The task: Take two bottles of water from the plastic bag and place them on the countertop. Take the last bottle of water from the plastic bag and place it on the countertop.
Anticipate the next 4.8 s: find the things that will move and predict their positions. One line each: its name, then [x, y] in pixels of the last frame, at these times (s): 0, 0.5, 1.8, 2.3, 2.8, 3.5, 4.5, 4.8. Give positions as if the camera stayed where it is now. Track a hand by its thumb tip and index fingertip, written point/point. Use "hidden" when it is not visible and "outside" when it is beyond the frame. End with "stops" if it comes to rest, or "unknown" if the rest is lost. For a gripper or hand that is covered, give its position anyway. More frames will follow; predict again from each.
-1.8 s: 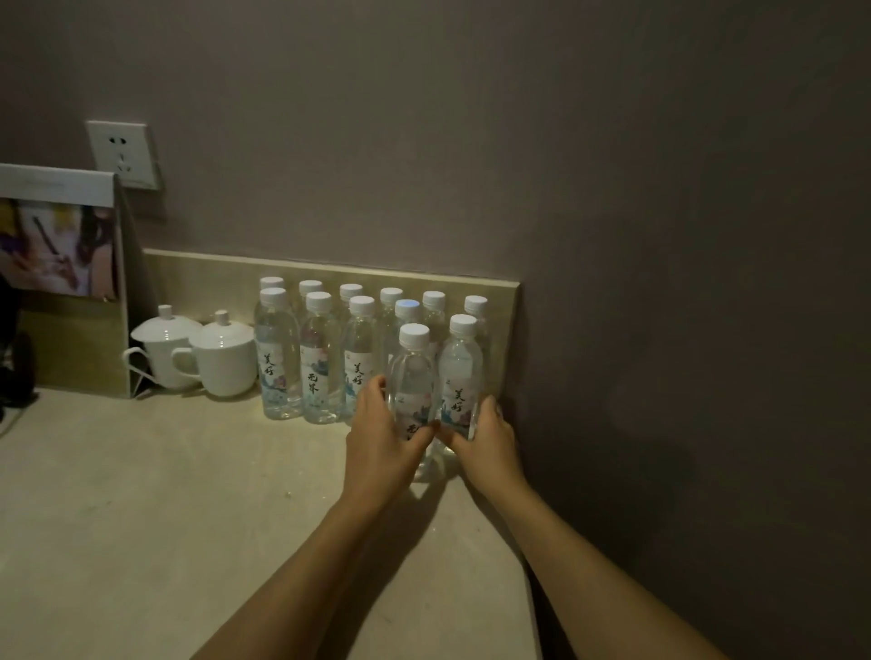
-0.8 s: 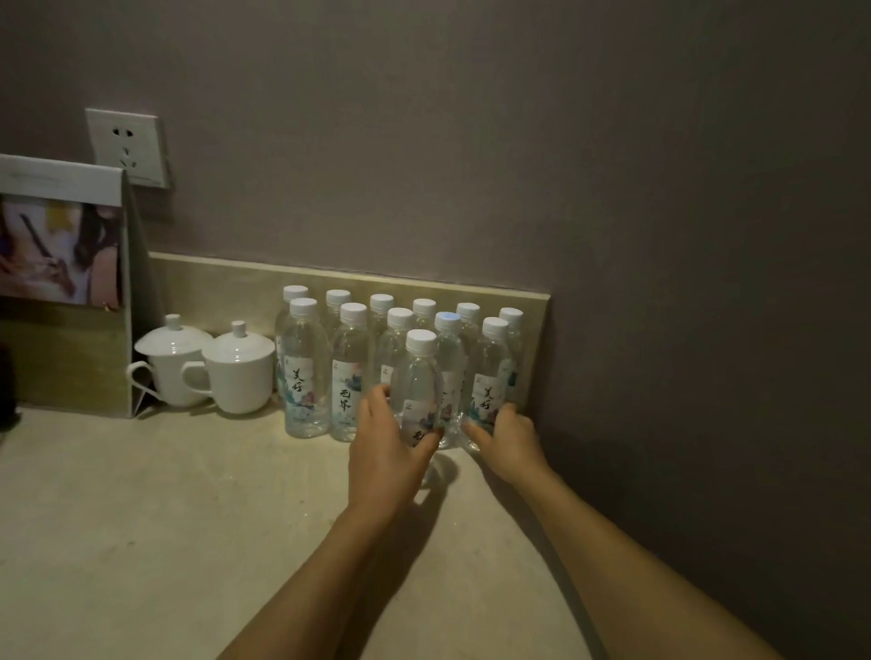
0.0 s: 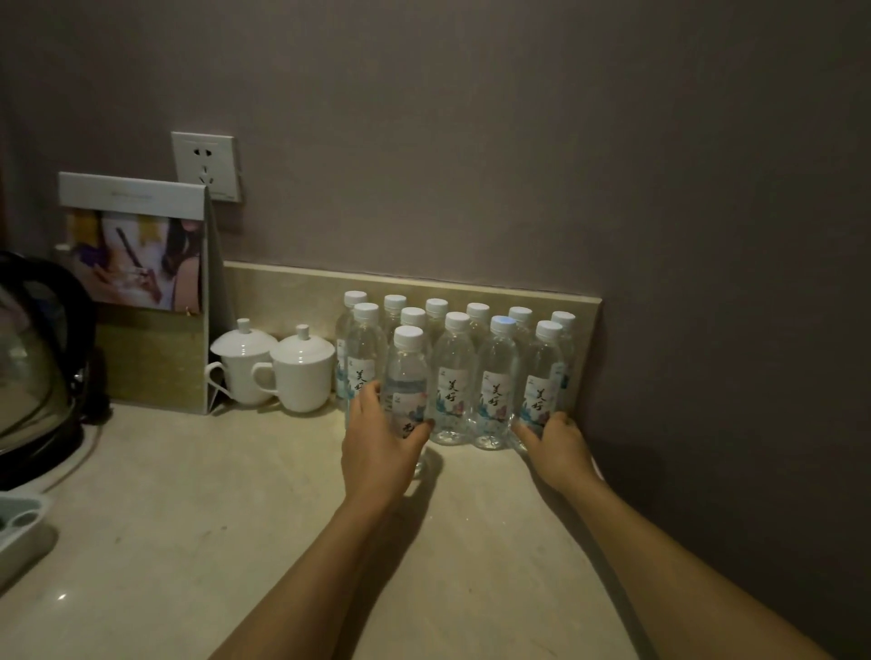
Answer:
clear water bottle with white cap: [406, 399] [421, 393] [428, 392] [427, 393] [460, 406] hidden hidden hidden
left hand: [434, 418]/[391, 385] [446, 415]/[401, 374] [452, 416]/[416, 393] [447, 433]/[414, 410] [620, 416]/[609, 435] outside outside outside
right hand: [516, 421]/[550, 422] [519, 421]/[552, 423] [522, 424]/[561, 407] [536, 449]/[564, 421] [663, 445]/[661, 426] outside outside outside

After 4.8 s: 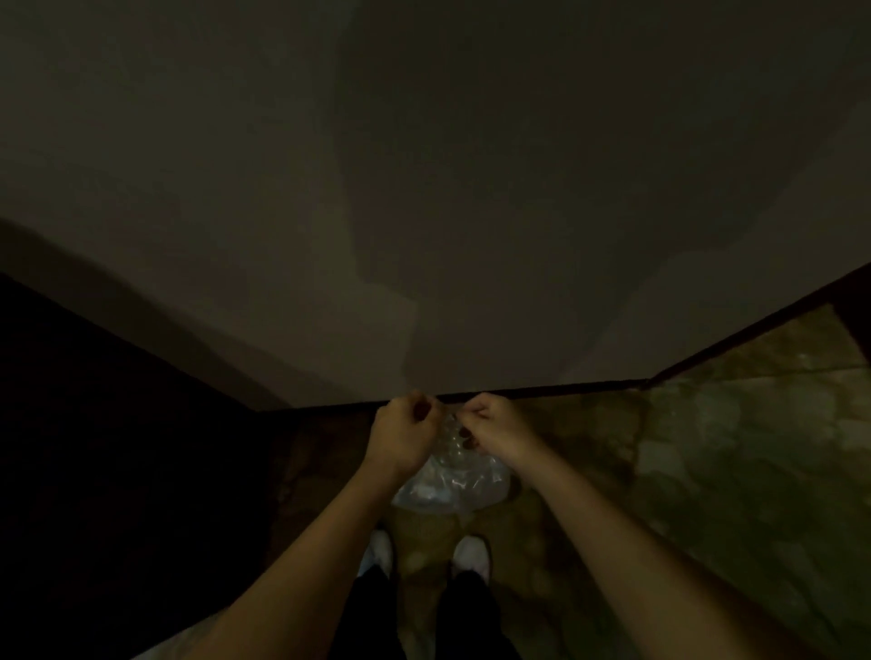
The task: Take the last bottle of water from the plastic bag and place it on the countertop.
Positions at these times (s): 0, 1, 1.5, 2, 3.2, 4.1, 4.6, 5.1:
clear water bottle with white cap: hidden hidden hidden hidden [423, 411] [404, 155] outside hidden
left hand: [439, 404]/[442, 419] [432, 457]/[429, 456] [441, 464]/[442, 465] [440, 464]/[440, 461] [423, 387]/[437, 404] [447, 173]/[411, 151] unknown
right hand: [455, 409]/[454, 413] [448, 456]/[445, 457] unknown

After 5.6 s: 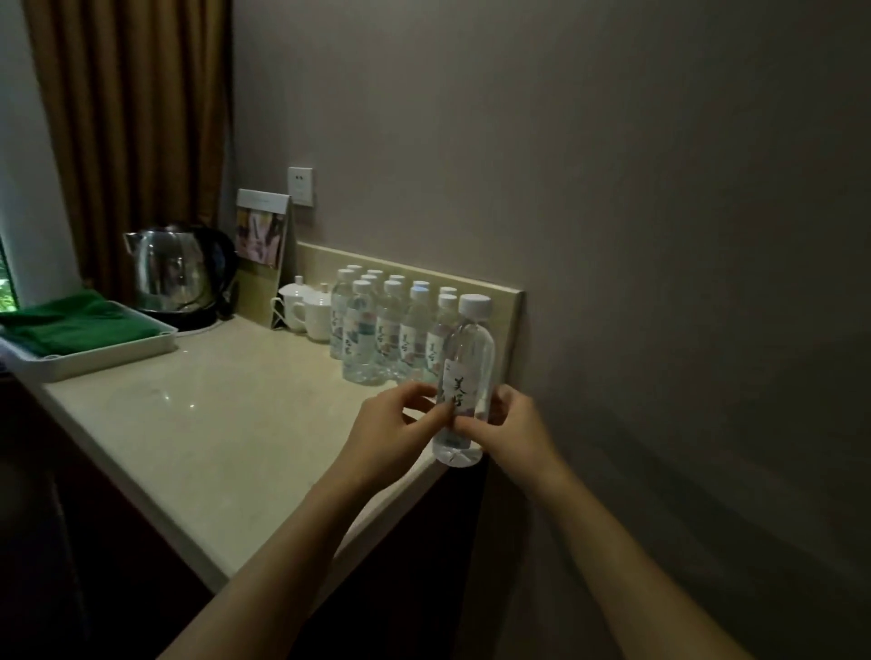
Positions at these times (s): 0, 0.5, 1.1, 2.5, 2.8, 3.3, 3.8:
clear water bottle with white cap: [465, 381] [394, 350] [382, 348] [387, 340] stops
left hand: [450, 398]/[448, 392] [382, 351]/[388, 354] [353, 332]/[352, 342] [361, 353]/[353, 334] [363, 354]/[354, 337] [361, 350]/[354, 343] [356, 350]/[350, 348]
right hand: [446, 421]/[460, 394] [377, 372]/[391, 362] [362, 368]/[388, 352] [368, 353]/[388, 354] [369, 355]/[399, 352] [369, 356]/[396, 354] [360, 355]/[398, 351]

